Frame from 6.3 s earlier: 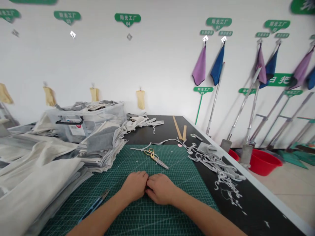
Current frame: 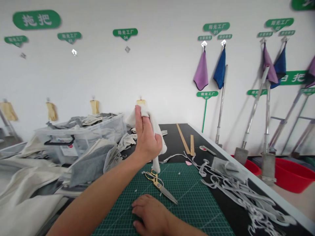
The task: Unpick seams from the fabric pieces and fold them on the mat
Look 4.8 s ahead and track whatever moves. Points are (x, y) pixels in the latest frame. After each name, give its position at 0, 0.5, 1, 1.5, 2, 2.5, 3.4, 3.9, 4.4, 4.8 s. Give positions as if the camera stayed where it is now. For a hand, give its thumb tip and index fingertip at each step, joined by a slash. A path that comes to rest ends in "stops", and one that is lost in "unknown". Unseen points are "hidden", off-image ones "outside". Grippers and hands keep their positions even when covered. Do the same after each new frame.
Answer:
gray and white fabric piece: (152, 130) outside hidden outside outside outside outside (132, 172) outside outside
left hand: (155, 134)/(147, 108) (153, 235)/(185, 195) outside outside outside/(105, 222) outside/(96, 191) (91, 177)/(97, 160) (84, 170)/(76, 178) unknown

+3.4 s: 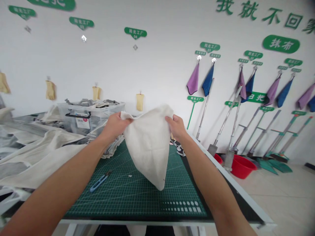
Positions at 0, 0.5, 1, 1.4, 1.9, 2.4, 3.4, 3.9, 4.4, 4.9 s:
gray and white fabric piece: (149, 143) (147, 122) (146, 192) (147, 203) (146, 199) (147, 198) (149, 196) (150, 195) (149, 195) (155, 202)
left hand: (133, 119)/(132, 117) (129, 118)/(124, 121) unknown
right hand: (166, 117)/(164, 117) (164, 115)/(164, 117) (171, 202)/(168, 204) (175, 226)/(169, 218) (161, 198)/(164, 199) (166, 181)/(166, 182) (167, 175)/(169, 177) (164, 168)/(163, 168) (164, 167)/(166, 168) (175, 180)/(176, 182)

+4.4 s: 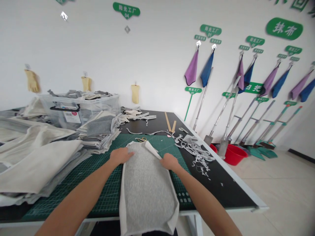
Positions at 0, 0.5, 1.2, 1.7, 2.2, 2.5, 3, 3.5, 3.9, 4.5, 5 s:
gray and white fabric piece: (148, 188) (154, 195) (156, 197) (157, 194) stops
left hand: (134, 152)/(127, 153) (137, 162)/(132, 161) (138, 169)/(139, 169) (136, 177)/(140, 174) (133, 176)/(136, 176) (135, 175)/(136, 177) (139, 163)/(139, 166) (140, 157)/(141, 158) (138, 156)/(139, 160) (106, 171)/(102, 164) (100, 179)/(95, 177)
right hand: (162, 160)/(164, 160) (173, 172)/(175, 174) (143, 169)/(143, 164) (144, 164)/(140, 153) (144, 157)/(142, 157) (144, 155)/(143, 157) (142, 156)/(142, 159) (142, 158)/(140, 159) (140, 159)/(140, 163) stops

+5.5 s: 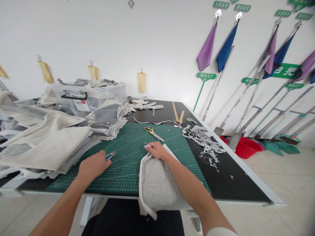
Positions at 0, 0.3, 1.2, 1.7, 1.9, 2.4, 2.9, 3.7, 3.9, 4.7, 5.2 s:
blue thread snips: (109, 156) (112, 153) (141, 149) stops
left hand: (108, 158)/(104, 160) (111, 157)/(109, 157) (142, 150)/(140, 157) (144, 151)/(142, 159) (145, 151)/(142, 159) (144, 151)/(142, 159) (143, 151)/(141, 159) (142, 148)/(140, 158) (143, 149)/(141, 157) stops

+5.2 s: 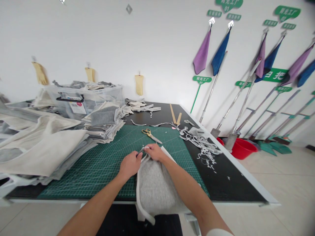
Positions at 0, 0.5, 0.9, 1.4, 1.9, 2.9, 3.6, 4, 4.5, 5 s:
blue thread snips: (140, 153) (140, 154) (140, 153) (138, 152) (134, 150) (139, 153) (137, 153) (138, 153) stops
left hand: (142, 153)/(139, 159) (142, 153)/(139, 159) (141, 153)/(138, 159) (139, 153)/(136, 158) (135, 150)/(133, 155) (140, 155)/(140, 163) (138, 151)/(138, 162) stops

